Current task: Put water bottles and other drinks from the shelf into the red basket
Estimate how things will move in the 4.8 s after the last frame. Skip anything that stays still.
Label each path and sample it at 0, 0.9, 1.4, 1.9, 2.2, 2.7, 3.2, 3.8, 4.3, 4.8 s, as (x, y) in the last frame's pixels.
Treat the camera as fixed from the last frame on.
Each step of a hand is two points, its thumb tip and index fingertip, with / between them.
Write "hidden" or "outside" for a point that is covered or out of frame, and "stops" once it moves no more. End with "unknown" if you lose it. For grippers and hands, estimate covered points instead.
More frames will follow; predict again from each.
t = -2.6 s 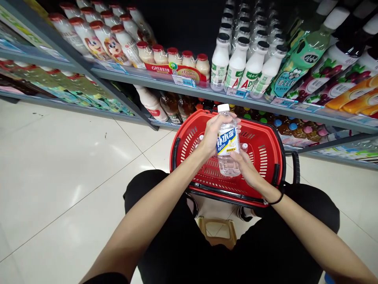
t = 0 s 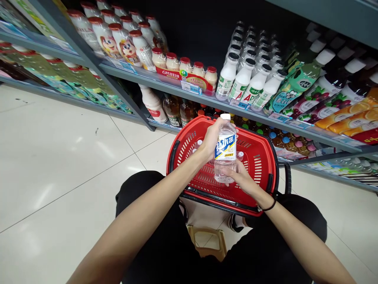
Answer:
clear water bottle with blue and yellow label: (225, 150) (224, 151) (221, 150) (221, 154) (221, 154) (225, 150) (230, 148) (229, 142) (230, 143) (228, 149)
left hand: (228, 120)/(235, 126) (221, 120)/(227, 127) (223, 114)/(223, 126) (219, 118)/(225, 129) (220, 119)/(227, 128) (226, 119)/(232, 125) (232, 118)/(233, 122) (234, 123)/(234, 123) (234, 126)/(234, 132) (237, 141)/(218, 147)
right hand: (219, 170)/(219, 159) (226, 161)/(219, 162) (225, 160)/(216, 154) unknown

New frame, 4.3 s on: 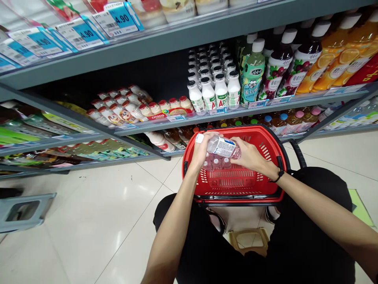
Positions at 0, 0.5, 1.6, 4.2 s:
clear water bottle with blue and yellow label: (220, 147) (222, 151) (211, 175) hidden
left hand: (213, 133)/(217, 137) (222, 144)/(209, 155) (218, 181)/(210, 181) (196, 161)/(196, 161)
right hand: (230, 160)/(230, 142) (234, 162)/(230, 146) (247, 164)/(245, 164) (218, 109)/(219, 113)

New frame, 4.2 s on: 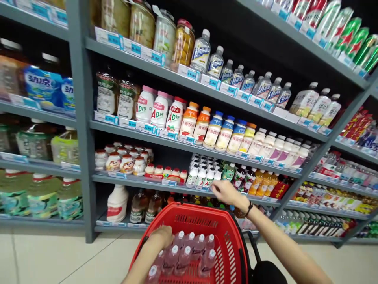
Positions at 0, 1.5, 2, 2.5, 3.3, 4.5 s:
clear water bottle with blue and yellow label: (201, 54) hidden hidden (197, 224) (198, 220) (195, 224)
left hand: (172, 235)/(169, 237) (179, 240)/(185, 234) (178, 244)/(183, 240) (195, 204)/(197, 204) (200, 199)/(203, 201) (195, 201)/(199, 200)

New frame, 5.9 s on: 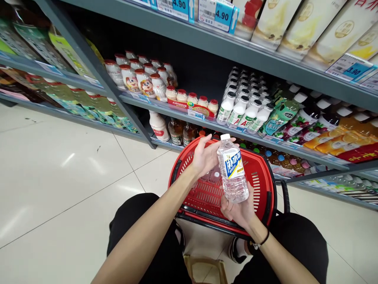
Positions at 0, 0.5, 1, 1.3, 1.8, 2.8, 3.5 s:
left hand: (211, 134)/(238, 139) (213, 135)/(233, 140) (214, 137)/(226, 144) (213, 134)/(227, 142) (214, 136)/(228, 140) (219, 138)/(233, 139) (230, 159)/(224, 164)
right hand: (246, 180)/(221, 189) (248, 179)/(221, 186) (254, 176)/(226, 188) (233, 193)/(241, 181) (240, 192)/(245, 180) (255, 180)/(227, 186) (242, 176)/(228, 179)

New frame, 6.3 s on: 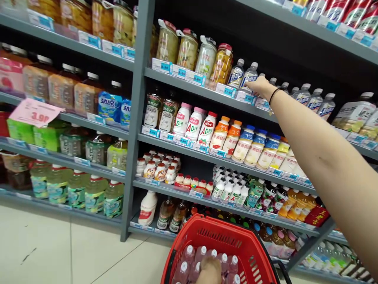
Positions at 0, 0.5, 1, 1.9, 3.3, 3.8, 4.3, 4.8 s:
clear water bottle with blue and yellow label: (249, 80) (276, 70) (318, 55) (234, 233) (234, 237) (237, 245) (237, 238) (239, 238)
left hand: outside/(219, 273) (218, 281)/(218, 264) (220, 273)/(220, 264) (245, 227)/(237, 222) (235, 224)/(236, 212) (232, 238)/(240, 218) (232, 223)/(240, 215) (231, 221)/(236, 210)

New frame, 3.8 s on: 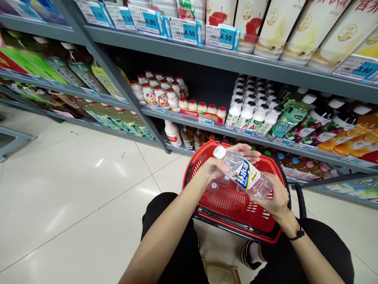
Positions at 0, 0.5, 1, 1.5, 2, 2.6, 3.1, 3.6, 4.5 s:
clear water bottle with blue and yellow label: (244, 173) (245, 167) (248, 167) (251, 166) (246, 164) (239, 165) (242, 165) (239, 164) (239, 173)
left hand: (230, 170)/(250, 149) (234, 154)/(252, 145) (237, 151)/(248, 139) (246, 149)/(249, 145) (242, 147)/(243, 148) (234, 142)/(240, 144) (233, 143)/(241, 143) (230, 142)/(241, 136) (237, 145)/(236, 148)
right hand: (249, 190)/(260, 175) (250, 188)/(254, 175) (262, 177)/(237, 187) (264, 176)/(239, 191) (260, 172)/(238, 186) (246, 185)/(255, 169) (251, 185)/(264, 170) (253, 177)/(250, 174) (253, 180)/(239, 210)

